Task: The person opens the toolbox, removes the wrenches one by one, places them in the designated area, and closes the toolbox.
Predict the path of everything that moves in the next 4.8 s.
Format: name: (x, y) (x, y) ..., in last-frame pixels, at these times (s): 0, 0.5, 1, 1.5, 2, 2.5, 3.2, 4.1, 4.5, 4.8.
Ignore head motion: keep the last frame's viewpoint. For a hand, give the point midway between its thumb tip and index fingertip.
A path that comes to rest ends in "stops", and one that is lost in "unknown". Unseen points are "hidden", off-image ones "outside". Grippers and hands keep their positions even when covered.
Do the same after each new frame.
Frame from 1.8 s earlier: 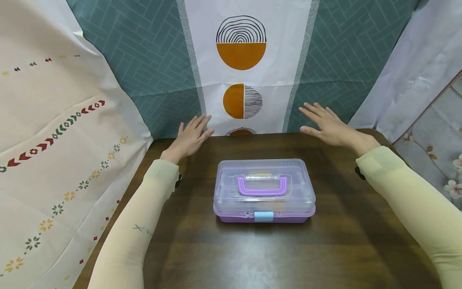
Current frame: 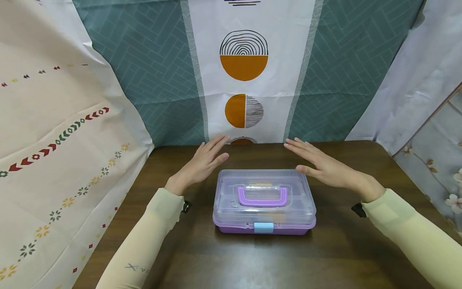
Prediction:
right hand: (289, 157) (286, 173) (283, 193) (283, 205) (283, 212) stops

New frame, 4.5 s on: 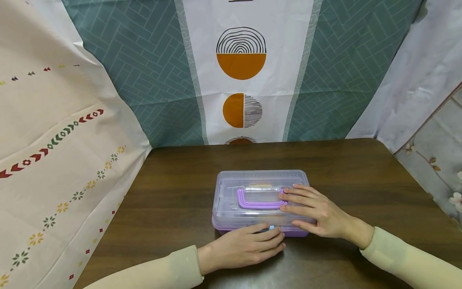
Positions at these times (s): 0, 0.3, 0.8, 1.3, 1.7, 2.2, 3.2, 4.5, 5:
left hand: (274, 249) (271, 247) (271, 246) (271, 247) (272, 245) (270, 246) (269, 248) (269, 259) (269, 263)

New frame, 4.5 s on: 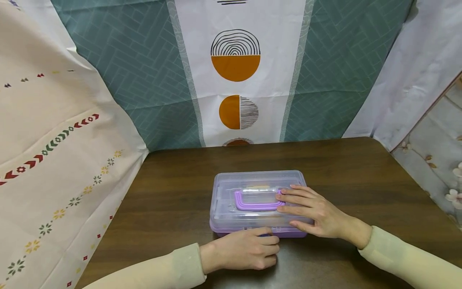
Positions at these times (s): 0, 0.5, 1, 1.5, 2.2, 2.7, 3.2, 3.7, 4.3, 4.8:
left hand: (267, 260) (267, 265) (267, 268) (266, 274) (268, 269) (267, 267) (274, 263) (269, 240) (247, 221) (238, 218)

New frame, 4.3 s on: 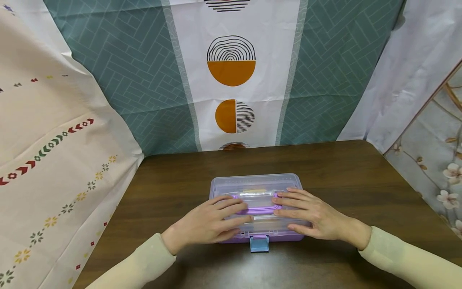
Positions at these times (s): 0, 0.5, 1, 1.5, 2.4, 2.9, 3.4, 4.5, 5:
left hand: (244, 225) (235, 222) (235, 223) (235, 222) (236, 217) (238, 222) (236, 220) (236, 210) (235, 205)
right hand: (279, 220) (280, 221) (281, 222) (281, 221) (281, 208) (281, 202) (282, 199) (281, 194) (281, 201)

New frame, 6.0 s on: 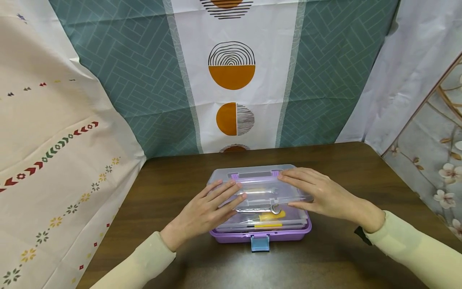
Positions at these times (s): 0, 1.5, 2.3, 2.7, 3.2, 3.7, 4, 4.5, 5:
left hand: (238, 205) (228, 183) (222, 175) (211, 170) (209, 170) (209, 165) (209, 163) (208, 161) (209, 157)
right hand: (283, 193) (283, 178) (282, 171) (281, 169) (281, 167) (299, 157) (300, 156) (299, 154) (299, 150)

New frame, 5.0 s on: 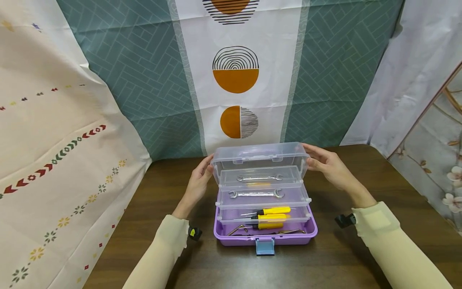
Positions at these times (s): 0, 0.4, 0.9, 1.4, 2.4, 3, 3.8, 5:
right hand: (303, 153) (303, 153) (301, 150) (300, 150) (298, 152) (297, 154) (295, 158) (292, 160)

